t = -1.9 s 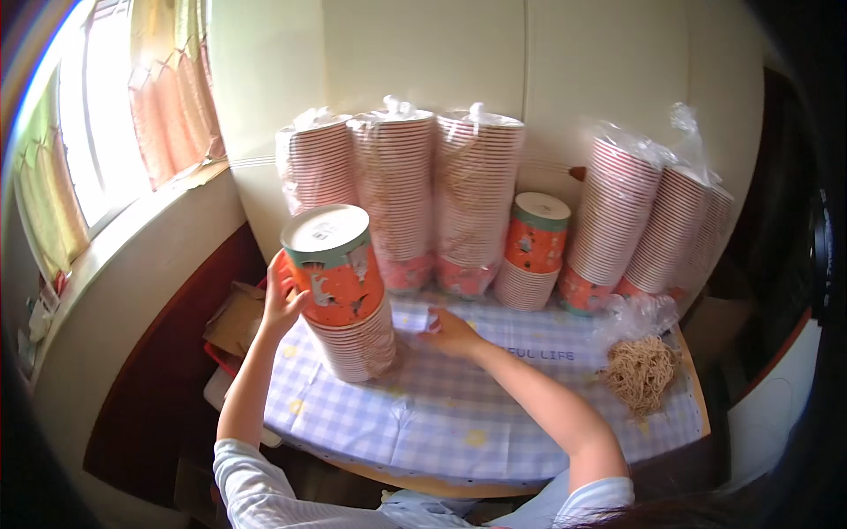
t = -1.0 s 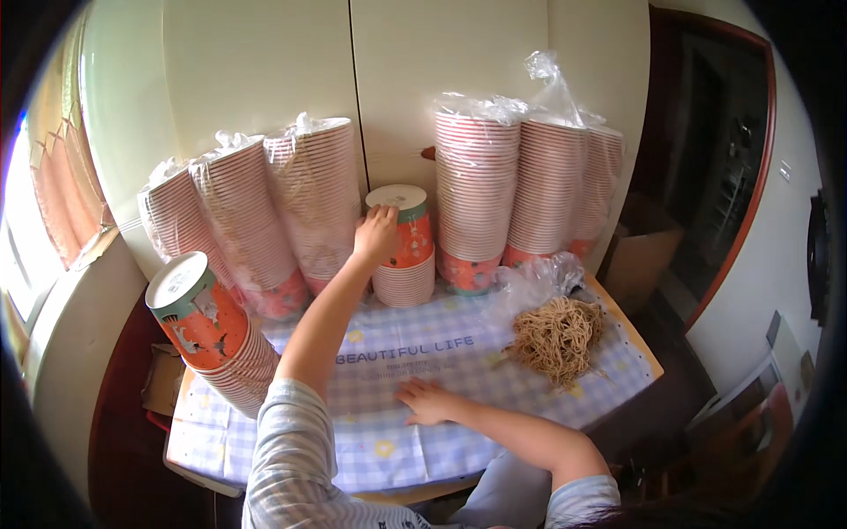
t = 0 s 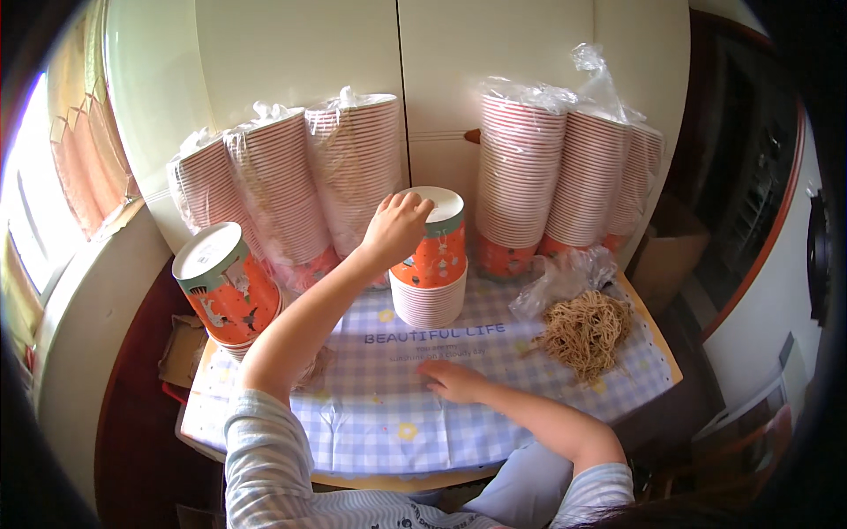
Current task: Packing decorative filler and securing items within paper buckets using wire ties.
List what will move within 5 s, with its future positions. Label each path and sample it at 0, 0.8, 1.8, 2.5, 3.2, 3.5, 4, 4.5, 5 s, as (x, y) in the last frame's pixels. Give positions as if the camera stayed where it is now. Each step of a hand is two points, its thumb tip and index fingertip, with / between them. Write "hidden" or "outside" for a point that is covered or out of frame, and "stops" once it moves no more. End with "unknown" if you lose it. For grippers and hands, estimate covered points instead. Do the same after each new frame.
left hand: (424, 225)/(426, 213) (427, 372)/(432, 363) (467, 428)/(475, 408) (398, 441)/(383, 405) (416, 451)/(435, 436) (378, 450)/(393, 433) (364, 423)/(362, 398) stops
right hand: (429, 391)/(421, 374) (441, 387)/(437, 359) (488, 395)/(500, 369) (479, 355)/(472, 343) (532, 363)/(530, 346) (538, 404)/(546, 376) (380, 436)/(389, 402) (529, 391)/(551, 366) (466, 400)/(476, 369)

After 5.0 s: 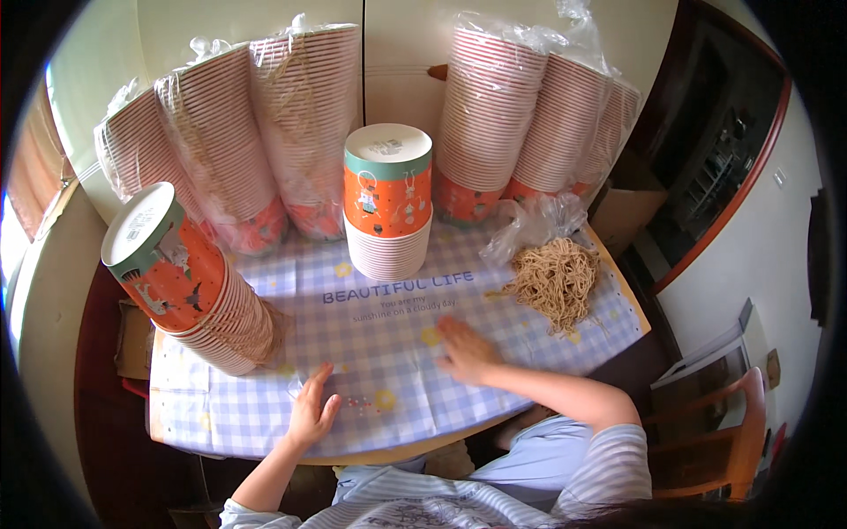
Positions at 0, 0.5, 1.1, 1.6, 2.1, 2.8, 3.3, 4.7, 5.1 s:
short stack of orange paper buckets: (388, 216) (388, 216) (388, 216) (388, 216) (388, 216) (398, 204) (402, 188) (405, 189) (409, 171)
orange Halloween paper bucket: (388, 183) (388, 183) (388, 183) (388, 183) (388, 183) (400, 173) (404, 156) (406, 93) (362, 161)
left hand: (339, 397)/(328, 367) (363, 406)/(354, 373) (381, 389)/(379, 361) (241, 399)/(231, 379) (300, 354)/(289, 327) (402, 168)/(393, 151) (405, 139)/(397, 131) (387, 83)/(380, 79) (315, 225)/(308, 223)
right hand: (437, 357)/(444, 322) (392, 371)/(382, 341) (442, 359)/(439, 331) (446, 357)/(440, 328) (448, 352)/(445, 325) (440, 352)/(440, 329) stops

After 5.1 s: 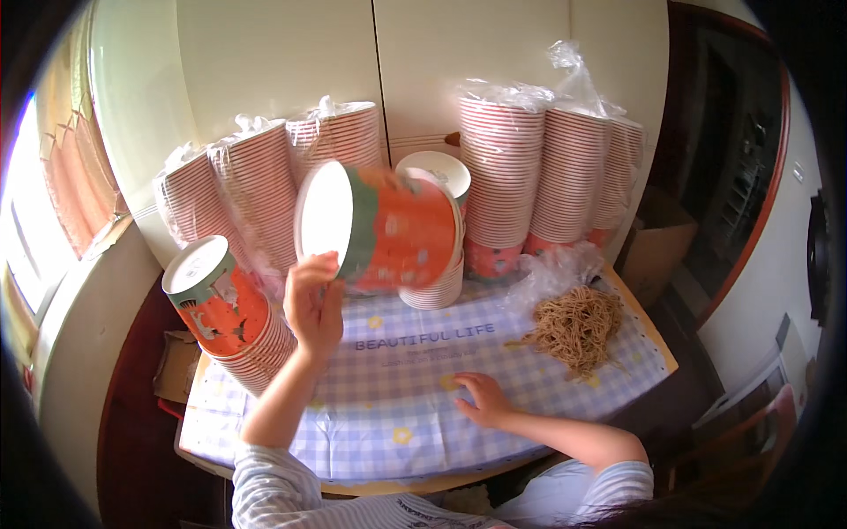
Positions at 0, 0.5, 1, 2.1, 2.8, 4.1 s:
orange Halloween paper bucket: (380, 227) (412, 339) (376, 321) (380, 333) (379, 331) (405, 346)
orange Halloween paper bucket: hidden (453, 343) (408, 301) (414, 308) (418, 312) (494, 294)
left hand: (341, 279)/(335, 277) (363, 350)/(359, 349) (336, 347)/(336, 349) (337, 353)/(344, 362) (338, 350)/(341, 358) (341, 349)/(362, 341)
right hand: (459, 399)/(459, 378) (453, 357)/(445, 361) (445, 359)/(451, 332) (425, 331)/(427, 331) (433, 322)/(433, 318) (529, 309)/(539, 294)

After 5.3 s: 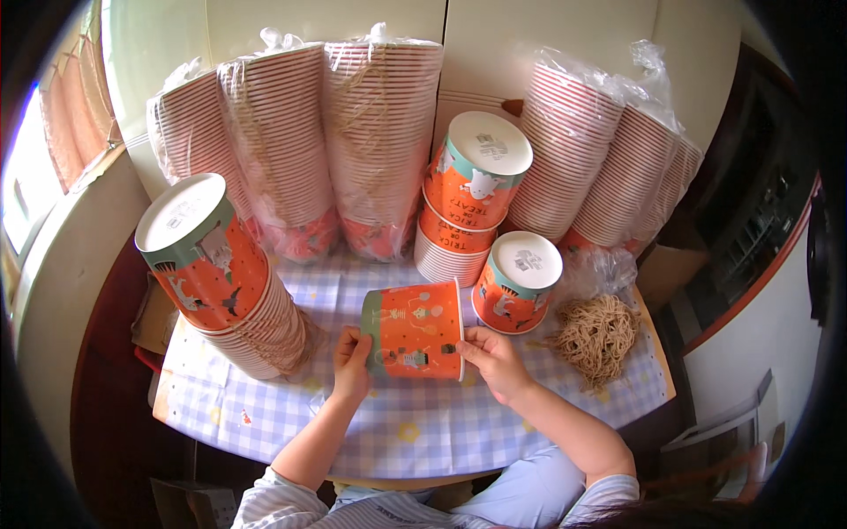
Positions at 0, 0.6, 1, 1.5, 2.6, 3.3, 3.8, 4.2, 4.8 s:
orange Halloween paper bucket: (414, 331) (402, 321) (401, 321) (406, 321) (427, 311) (416, 307) (407, 306) (398, 305) (379, 301)
piece of tan twine: hidden hidden hidden hidden hidden hidden (544, 336) (507, 338) (439, 375)
left hand: (366, 338)/(365, 340) (418, 374)/(418, 361) (420, 375)/(420, 368) (415, 373)/(412, 370) (377, 333)/(369, 332) (371, 335)/(351, 320) (426, 368)/(421, 342) (426, 369)/(419, 343) (422, 362)/(434, 374)
right hand: (458, 343)/(452, 341) (434, 368)/(429, 359) (429, 377)/(424, 364) (427, 375)/(426, 365) (510, 363)/(508, 365) (541, 342)/(542, 338) (543, 342)/(544, 337) (505, 344)/(507, 338) (450, 381)/(451, 375)

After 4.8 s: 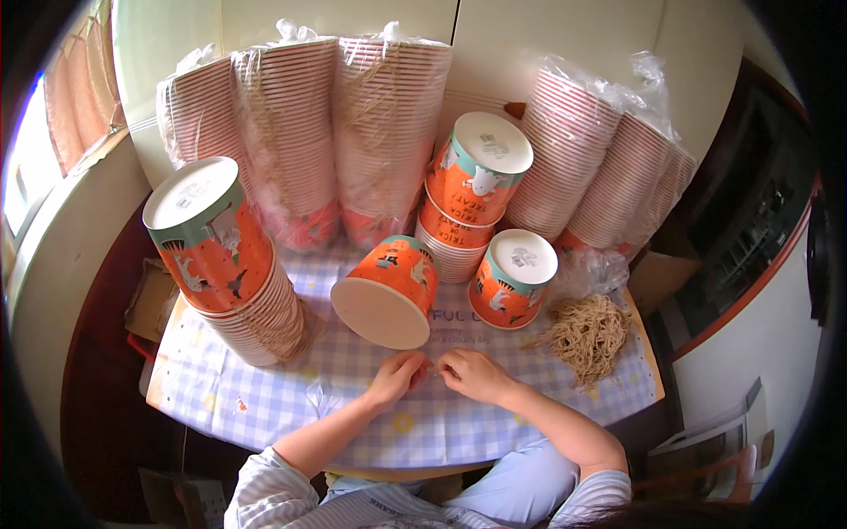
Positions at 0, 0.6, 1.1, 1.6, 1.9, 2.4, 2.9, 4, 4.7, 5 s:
orange Halloween paper bucket: (386, 292) (386, 292) (386, 292) (375, 288) (397, 295) (442, 322) (442, 323) (438, 328) (383, 347) (385, 336)
piece of tan twine: (434, 366) (436, 369) (436, 365) (441, 358) (444, 351) (445, 365) (444, 367) (442, 369) (445, 357) (441, 358)
left hand: (417, 354)/(428, 365) (431, 366)/(433, 378) (431, 371)/(431, 369) (414, 341)/(407, 325) (416, 356)/(413, 342) (431, 384)/(424, 373) (431, 386)/(425, 374) (425, 374)/(432, 360) (435, 362)/(434, 355) (429, 360)/(421, 359)
right hand: (444, 373)/(445, 367) (443, 373)/(443, 366) (442, 368)/(444, 365) (442, 361)/(444, 357) (449, 354)/(450, 350) (451, 362)/(455, 358) (452, 365)/(457, 362) (446, 367)/(454, 365) (444, 361)/(447, 360) (435, 365)/(433, 366)

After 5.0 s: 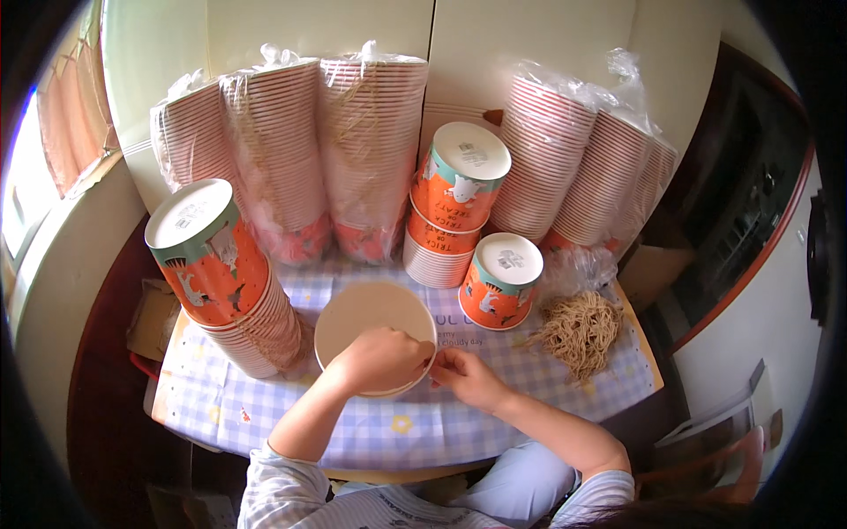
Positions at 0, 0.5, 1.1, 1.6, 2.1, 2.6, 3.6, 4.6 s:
orange Halloween paper bucket: (376, 339) (397, 337) stops
piece of tan twine: (434, 360) (427, 369) (448, 371) (466, 356) (468, 354) (458, 347) (449, 349) (447, 356)
left hand: (422, 362)/(414, 362) (416, 360)/(411, 358) (436, 360)/(440, 366) (450, 358)/(457, 349) (460, 376)/(459, 365) (452, 361)/(451, 362) (446, 358)/(438, 344) (435, 361)/(434, 354)
right hand: (428, 367)/(427, 368) (442, 385)/(441, 372) (457, 379)/(458, 373) (475, 367)/(476, 349) (484, 357)/(477, 354) (466, 360)/(467, 350) (447, 365)/(456, 350) (454, 354)/(465, 345)

